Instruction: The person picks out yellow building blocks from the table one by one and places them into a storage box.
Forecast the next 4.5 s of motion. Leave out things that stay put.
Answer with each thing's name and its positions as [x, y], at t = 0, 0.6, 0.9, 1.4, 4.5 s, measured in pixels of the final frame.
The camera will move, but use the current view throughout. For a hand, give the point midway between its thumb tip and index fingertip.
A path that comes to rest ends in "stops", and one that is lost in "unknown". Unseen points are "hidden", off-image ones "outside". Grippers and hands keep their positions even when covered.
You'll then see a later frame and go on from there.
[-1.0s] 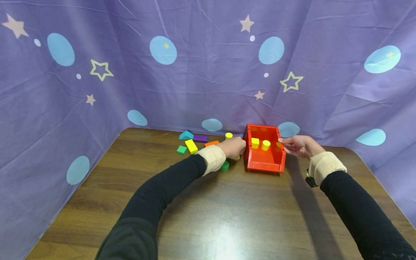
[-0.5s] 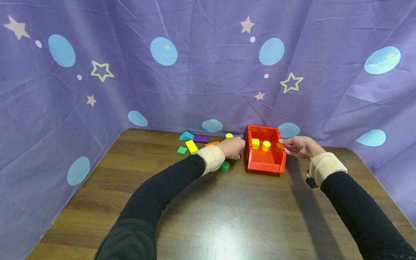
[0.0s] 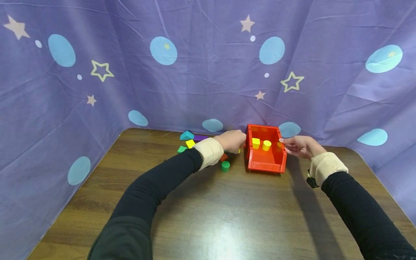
left hand: [233, 149] [237, 137] [241, 135] [253, 137] [264, 144]

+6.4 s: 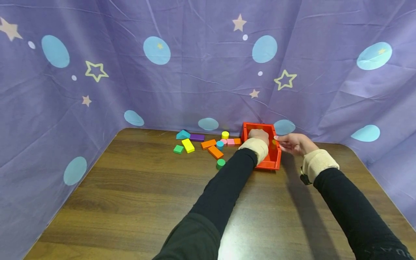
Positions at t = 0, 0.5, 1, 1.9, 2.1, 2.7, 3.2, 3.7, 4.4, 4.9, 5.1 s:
left hand: [259, 143] [260, 142] [261, 141] [256, 139] [251, 136] [234, 122] [225, 123] [223, 127] [222, 132] stops

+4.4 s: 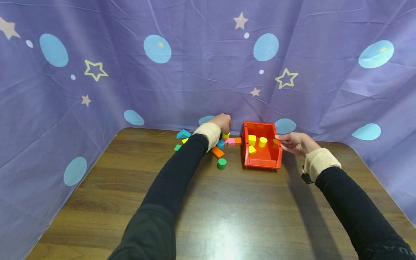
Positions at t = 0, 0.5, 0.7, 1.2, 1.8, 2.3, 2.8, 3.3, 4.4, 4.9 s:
yellow cylinder block: [226, 135] [226, 135] hidden hidden hidden hidden hidden [227, 135] [239, 129] [255, 132]
left hand: [222, 131] [222, 133] [222, 133] [223, 137] [225, 133] [226, 132] [225, 131] [226, 129] [237, 125] [253, 128]

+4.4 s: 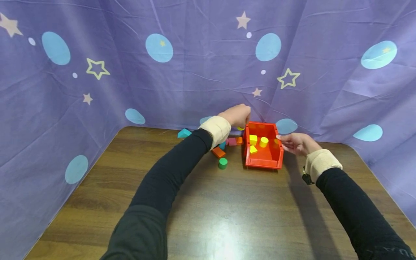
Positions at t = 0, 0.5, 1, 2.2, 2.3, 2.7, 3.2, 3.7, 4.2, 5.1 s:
yellow cylinder block: [240, 129] [256, 132] [263, 137] [266, 147] [266, 147] [267, 150] [269, 151] hidden hidden hidden
left hand: [238, 125] [255, 128] [264, 131] [266, 141] [266, 141] [267, 143] [265, 144] [264, 145] [264, 147] [266, 148]

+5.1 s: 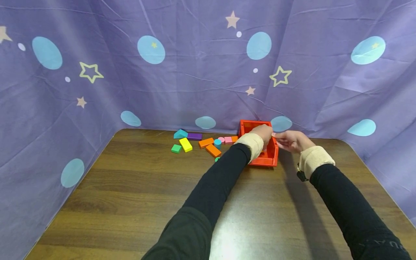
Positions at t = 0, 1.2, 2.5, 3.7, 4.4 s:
left hand: [261, 146] [259, 146] [261, 138] [247, 124] [217, 124]

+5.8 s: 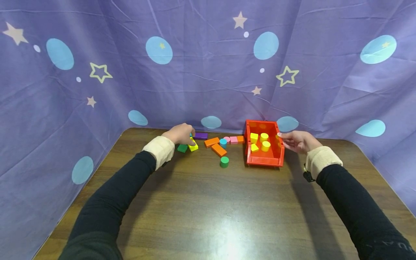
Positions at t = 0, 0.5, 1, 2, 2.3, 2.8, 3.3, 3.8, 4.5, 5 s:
yellow rectangular block: [193, 145] [194, 145] [194, 145] [195, 145] [195, 145] [195, 145] [197, 144] [203, 139] [231, 133] [255, 134]
left hand: [190, 141] [191, 144] [191, 146] [190, 147] [190, 147] [190, 148] [192, 146] [200, 141] [228, 136] [250, 135]

